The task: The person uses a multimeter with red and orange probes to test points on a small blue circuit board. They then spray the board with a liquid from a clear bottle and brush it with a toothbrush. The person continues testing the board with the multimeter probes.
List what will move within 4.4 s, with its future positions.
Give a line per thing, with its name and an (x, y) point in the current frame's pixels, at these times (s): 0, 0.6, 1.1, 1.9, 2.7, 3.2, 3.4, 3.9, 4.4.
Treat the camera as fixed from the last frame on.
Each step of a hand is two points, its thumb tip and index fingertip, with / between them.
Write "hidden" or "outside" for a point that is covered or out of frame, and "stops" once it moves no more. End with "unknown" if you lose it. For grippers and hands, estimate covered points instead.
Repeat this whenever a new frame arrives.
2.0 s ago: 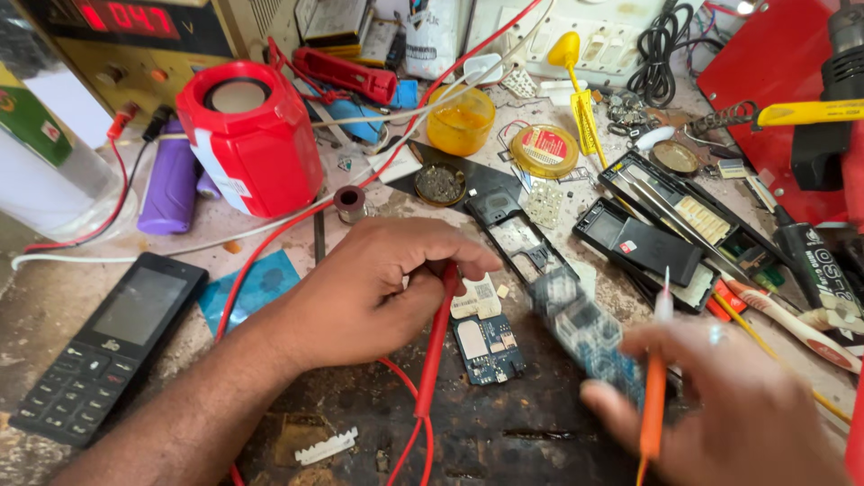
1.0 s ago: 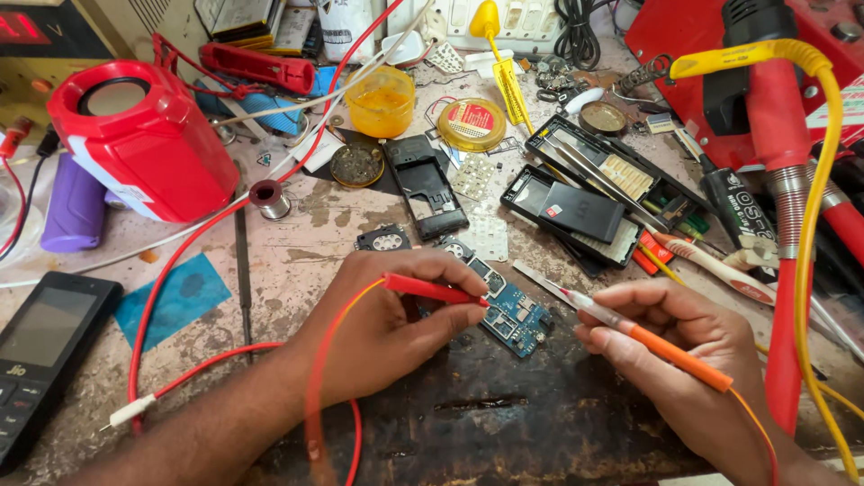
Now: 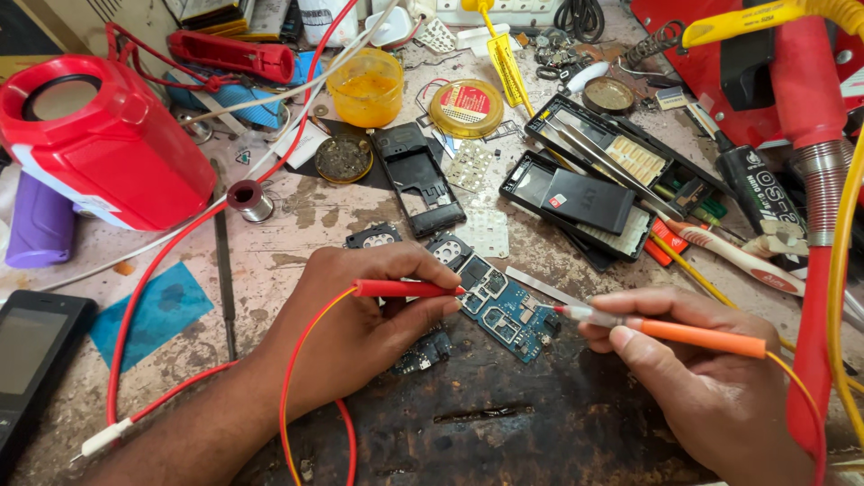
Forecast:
red test probe: (405, 289) (401, 297) stops

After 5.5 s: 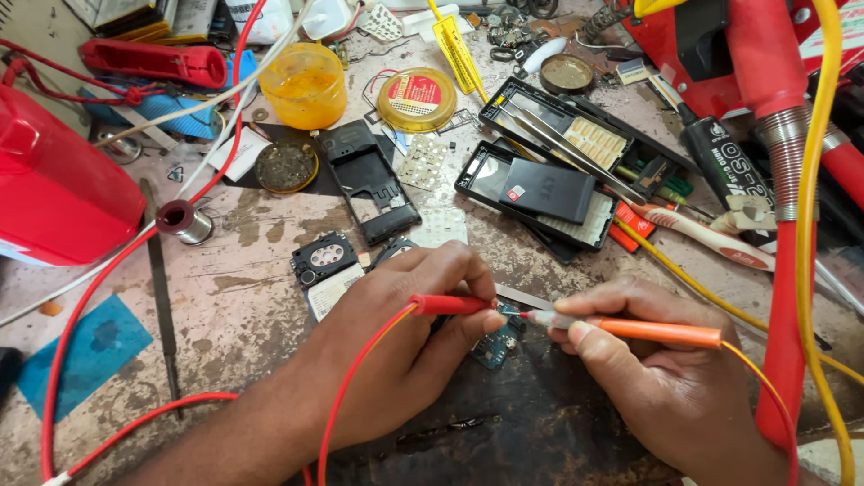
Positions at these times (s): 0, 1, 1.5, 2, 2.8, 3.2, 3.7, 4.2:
red test probe: (450, 305) (461, 310) stops

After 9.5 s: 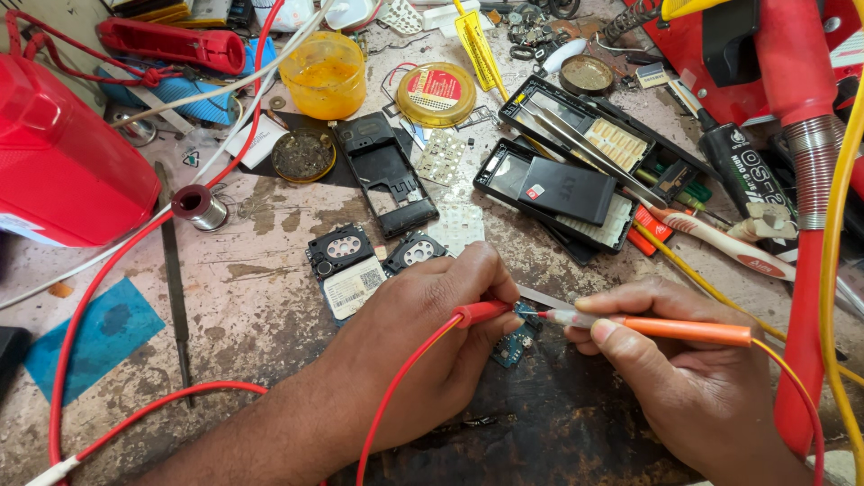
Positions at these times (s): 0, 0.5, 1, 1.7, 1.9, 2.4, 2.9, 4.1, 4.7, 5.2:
red test probe: (483, 313) (483, 314) (481, 314) (483, 313) (483, 313) (483, 313) (483, 313) (439, 286) (205, 152) (203, 121)
orange test probe: (659, 327) (657, 327) (657, 327) (659, 324) (658, 324) (657, 323) (657, 323) (696, 333) (493, 377) (386, 297)
left hand: (514, 327)/(497, 303) (512, 328)/(497, 301) (512, 330)/(497, 301) (513, 328)/(497, 300) (513, 327)/(498, 303) (514, 328)/(498, 300) (514, 328)/(499, 300) (474, 286)/(457, 259) (324, 156)/(360, 189) (276, 138)/(308, 132)
right hand: (605, 326)/(587, 306) (602, 324)/(585, 306) (603, 325)/(587, 305) (605, 322)/(588, 304) (606, 324)/(589, 307) (602, 323)/(587, 308) (602, 321)/(585, 308) (630, 315)/(620, 277) (432, 407)/(446, 302) (348, 349)/(361, 249)

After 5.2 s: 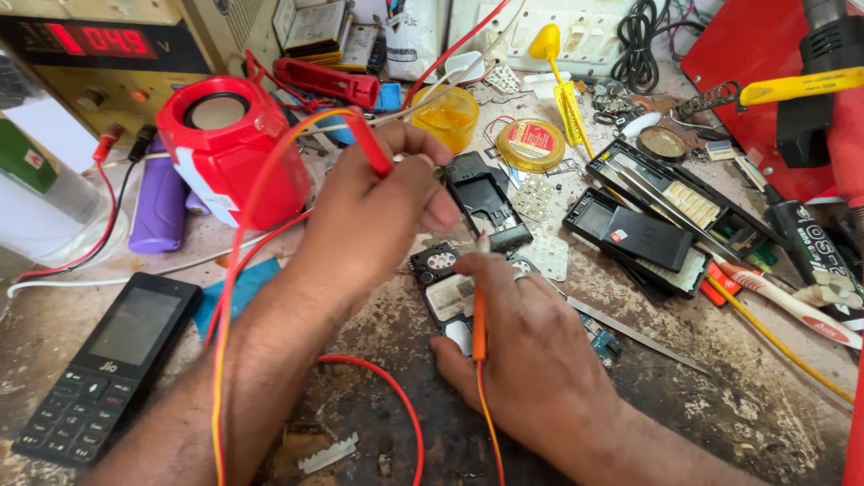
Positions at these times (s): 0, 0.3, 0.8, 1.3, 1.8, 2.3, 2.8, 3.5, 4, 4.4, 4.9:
red test probe: (369, 143) (384, 149) (405, 161) (414, 170) (419, 176) (407, 189) (415, 200) (418, 201) (451, 188) (428, 197) (414, 218)
orange test probe: (481, 305) (475, 297) (641, 178) (661, 163) (641, 187) (633, 197) (640, 200) (641, 201) (611, 211) (641, 213) (659, 220)
blue circuit board with white label: (448, 294) (446, 297) (520, 182) (489, 132) (489, 117) (491, 126) (495, 125) (493, 129) (501, 161) (514, 151) (536, 153)
left hand: (421, 162)/(441, 161) (427, 166)/(447, 164) (472, 143)/(437, 154) (502, 170)/(509, 138) (498, 162)/(500, 107) (507, 178)/(500, 108) (513, 187)/(501, 112) (515, 195)/(488, 145) (509, 218)/(507, 170) (509, 206)/(521, 150) (523, 214)/(535, 154)
right hand: (441, 345)/(466, 261) (440, 342)/(460, 260) (563, 182)/(606, 141) (584, 195)/(605, 130) (576, 215)/(596, 169) (570, 223)/(594, 184) (573, 226)/(598, 186) (576, 225)/(598, 186) (556, 233)/(565, 199) (571, 232)/(595, 202) (578, 233)/(613, 202)

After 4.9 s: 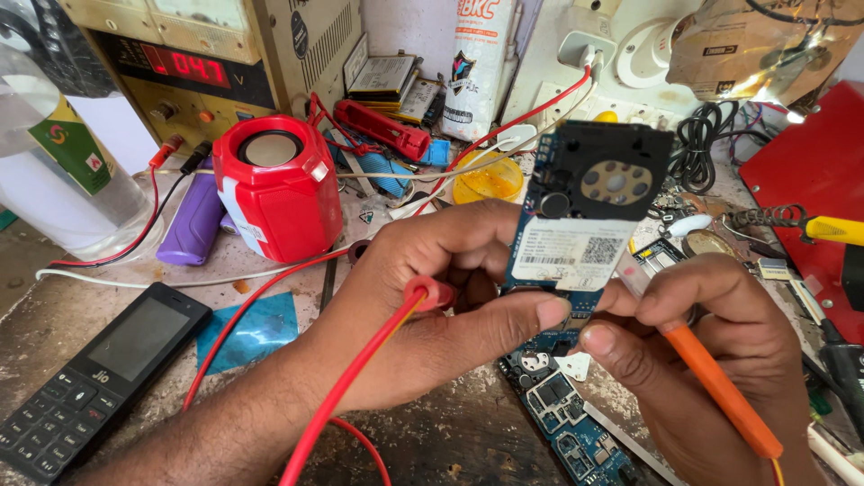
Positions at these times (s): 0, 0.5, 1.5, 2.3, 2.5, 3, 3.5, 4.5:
red test probe: (428, 294) (428, 302) (441, 239) (436, 239) (440, 247) (409, 220) (400, 228) (417, 251)
orange test probe: (699, 359) (706, 365) (676, 339) (675, 337) (672, 337) (661, 318) (591, 408) (591, 408)
blue circuit board with white label: (571, 250) (583, 258) (537, 247) (536, 248) (537, 245) (486, 222) (464, 222) (493, 230)
white and red toothbrush: (834, 456) (834, 456) (834, 456) (834, 456) (834, 456) (834, 456) (834, 456) (781, 421)
left hand: (546, 317)/(570, 254) (555, 323)/(583, 262) (537, 296)/(559, 236) (535, 294)/(552, 238) (537, 296)/(556, 237) (497, 249)/(504, 209) (479, 236)/(477, 231) (510, 261)/(512, 176)
right hand: (603, 339)/(647, 315) (604, 336)/(653, 316) (600, 332)/(625, 301) (598, 334)/(622, 300) (592, 331)/(614, 297) (649, 314)/(632, 298) (768, 328)/(759, 299) (802, 450)/(807, 426)

